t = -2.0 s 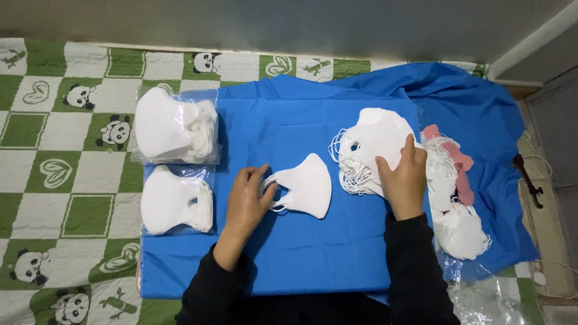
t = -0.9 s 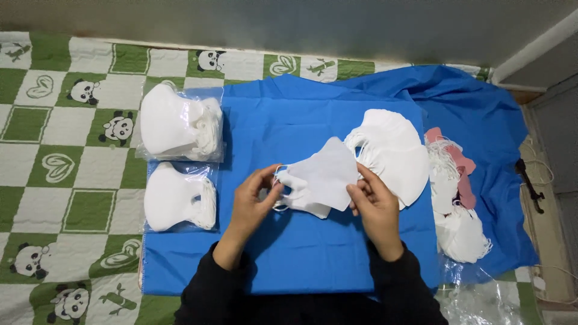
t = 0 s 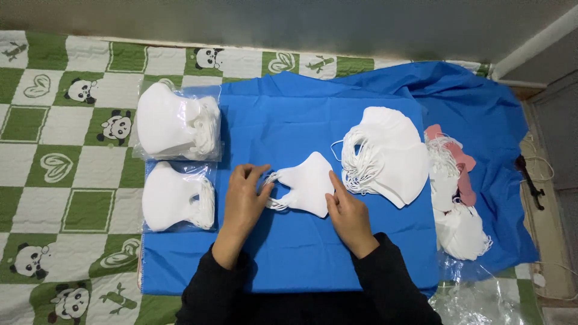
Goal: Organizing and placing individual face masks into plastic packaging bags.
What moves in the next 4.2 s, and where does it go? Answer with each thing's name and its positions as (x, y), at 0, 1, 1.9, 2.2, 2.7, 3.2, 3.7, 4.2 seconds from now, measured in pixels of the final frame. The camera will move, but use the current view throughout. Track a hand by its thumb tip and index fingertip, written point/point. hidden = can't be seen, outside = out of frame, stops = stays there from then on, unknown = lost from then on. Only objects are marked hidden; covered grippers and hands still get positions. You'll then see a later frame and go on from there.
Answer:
white face mask: (402, 172) (402, 172) (404, 173) (336, 208) (312, 184) stops
left hand: (270, 186)/(269, 167) (275, 187)/(274, 168) (288, 186)/(276, 160) (309, 227)/(294, 160) (271, 180)/(273, 170) (269, 186)/(269, 170) (271, 186)/(269, 171) (275, 187)/(268, 168)
right hand: (330, 195)/(331, 171) (405, 180)/(421, 164) (428, 189)/(435, 180) (362, 211)/(363, 200) (335, 183)/(338, 165) (329, 185)/(332, 164) (333, 188)/(331, 169) (403, 170)/(428, 154)

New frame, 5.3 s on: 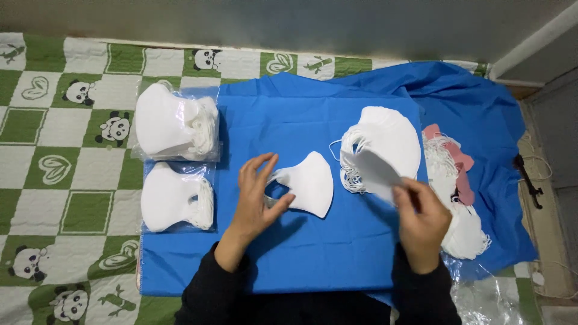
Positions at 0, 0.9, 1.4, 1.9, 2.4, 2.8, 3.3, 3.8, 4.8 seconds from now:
white face mask: (377, 173) (305, 184) (305, 184) (309, 185) (309, 185) (309, 185) (309, 185) hidden hidden
white face mask: hidden (392, 149) (392, 149) (392, 149) (392, 152) (395, 151) (373, 177) (320, 187) (305, 185)
left hand: (296, 194)/(279, 155) (266, 181)/(272, 172) (271, 183)/(276, 172) (271, 188)/(268, 161) (273, 189)/(267, 160) (275, 189)/(268, 161) (297, 200)/(285, 159) (281, 183)/(280, 168) (265, 191)/(272, 177)
right hand: (395, 187)/(401, 180) (323, 194)/(325, 170) (322, 197)/(324, 175) (375, 179)/(382, 165) (394, 161)/(424, 146) (398, 163)/(421, 148) (371, 197)/(411, 153) (340, 192)/(334, 173) (319, 190)/(331, 165)

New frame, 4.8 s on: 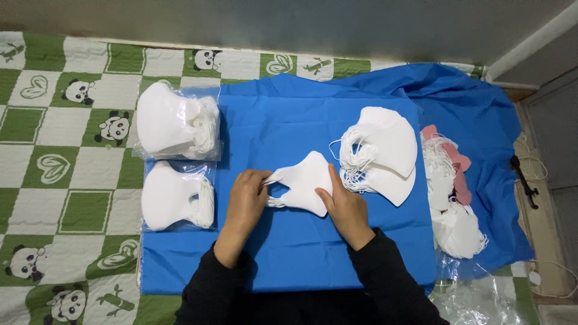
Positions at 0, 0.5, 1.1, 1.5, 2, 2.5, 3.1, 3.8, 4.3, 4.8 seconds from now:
white face mask: (390, 144) (390, 144) (391, 146) (391, 149) (334, 182) (308, 185) stops
left hand: (264, 190)/(272, 177) (273, 190)/(270, 169) (275, 187)/(268, 168) (282, 188)/(270, 161) (304, 214)/(289, 163) (270, 181)/(273, 172) (272, 184)/(275, 170) (275, 186)/(273, 166) stops
right hand: (318, 189)/(330, 164) (335, 188)/(348, 168) (395, 159)/(421, 145) (409, 159)/(416, 158) (359, 195)/(365, 172) (329, 197)/(335, 172) (325, 196)/(329, 171) (381, 174)/(388, 157) (387, 157)/(415, 142) (391, 156)/(413, 135)

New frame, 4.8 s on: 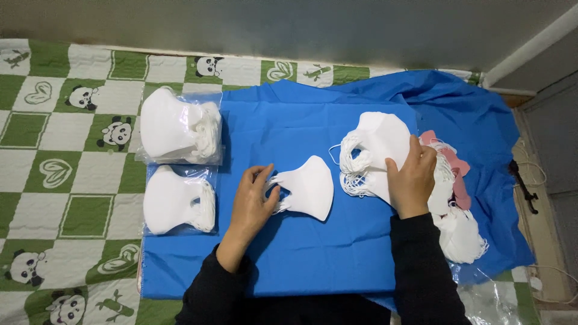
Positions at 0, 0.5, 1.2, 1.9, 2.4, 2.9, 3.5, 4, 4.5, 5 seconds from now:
white face mask: (388, 144) (384, 147) (314, 189) (307, 190) (310, 189) (310, 189) (310, 189) (310, 189) (310, 189) hidden
white face mask: hidden hidden (386, 145) (386, 145) (386, 145) (386, 144) (387, 145) (387, 142) (372, 171) (316, 190)
left hand: (279, 188)/(273, 166) (289, 191)/(279, 163) (276, 183)/(275, 172) (274, 192)/(276, 175) (277, 192)/(273, 173) (278, 189)/(270, 169) (279, 190)/(271, 169) (280, 192)/(271, 170) (298, 200)/(280, 160) (269, 183)/(269, 168)
right hand: (391, 159)/(413, 138) (403, 156)/(406, 154) (336, 196)/(341, 171) (327, 196)/(328, 172) (348, 191)/(352, 173) (391, 157)/(416, 142) (390, 159)/(408, 138) (393, 157)/(402, 146) (397, 178)/(390, 169) (340, 199)/(348, 172)

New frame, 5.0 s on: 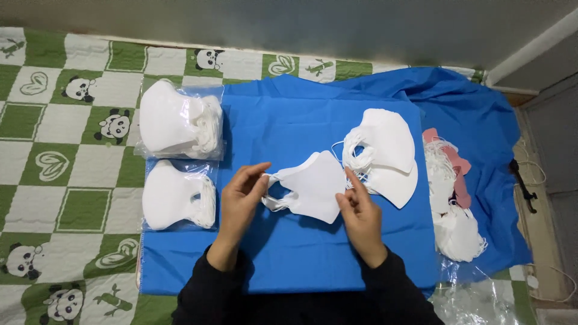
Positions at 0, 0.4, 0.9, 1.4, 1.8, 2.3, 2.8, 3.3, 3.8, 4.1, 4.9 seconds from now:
white face mask: (318, 186) (308, 186) (306, 184) (310, 186) (310, 186) (310, 186) (310, 186) hidden hidden hidden hidden
white face mask: (389, 140) (389, 140) (389, 140) (389, 140) (390, 140) (386, 143) (338, 179) (313, 183) (306, 183) (306, 183) (311, 184)
left hand: (270, 179)/(271, 164) (275, 186)/(278, 174) (272, 183)/(276, 174) (278, 184)/(273, 164) (279, 184)/(273, 163) (281, 186)/(275, 162) (300, 208)/(287, 156) (279, 182)/(280, 171) (276, 182)/(277, 167) (271, 183)/(277, 172) (279, 183)/(275, 159)
right hand: (341, 195)/(350, 168) (332, 194)/(329, 173) (329, 193)/(324, 173) (406, 162)/(422, 148) (394, 156)/(420, 137) (404, 153)/(406, 150) (368, 186)/(376, 168) (339, 187)/(339, 166) (330, 190)/(325, 169) (329, 190)/(322, 174) (394, 150)/(419, 137)

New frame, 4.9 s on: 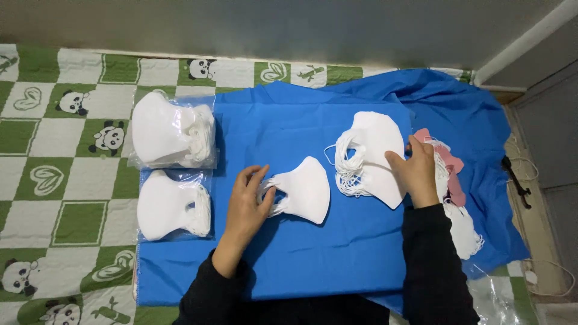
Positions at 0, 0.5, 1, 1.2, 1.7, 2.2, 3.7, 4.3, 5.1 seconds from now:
white face mask: (379, 142) (379, 143) (373, 149) (352, 171) (307, 189) (302, 190) (305, 185) stops
white face mask: hidden hidden hidden (378, 141) (378, 141) (378, 141) (378, 142) (379, 141) (330, 190)
left hand: (274, 189)/(269, 166) (275, 189)/(269, 167) (286, 193)/(275, 164) (291, 199)/(278, 164) (270, 186)/(270, 176) (276, 191)/(272, 173) (275, 192)/(268, 169) (276, 192)/(268, 170) (301, 221)/(274, 161)
right hand: (387, 153)/(411, 140) (387, 153)/(407, 136) (404, 158)/(401, 154) (387, 178)/(384, 172) (331, 193)/(329, 171) (327, 197)/(322, 177) (383, 157)/(404, 142) (387, 154)/(407, 133) (361, 195)/(361, 186)

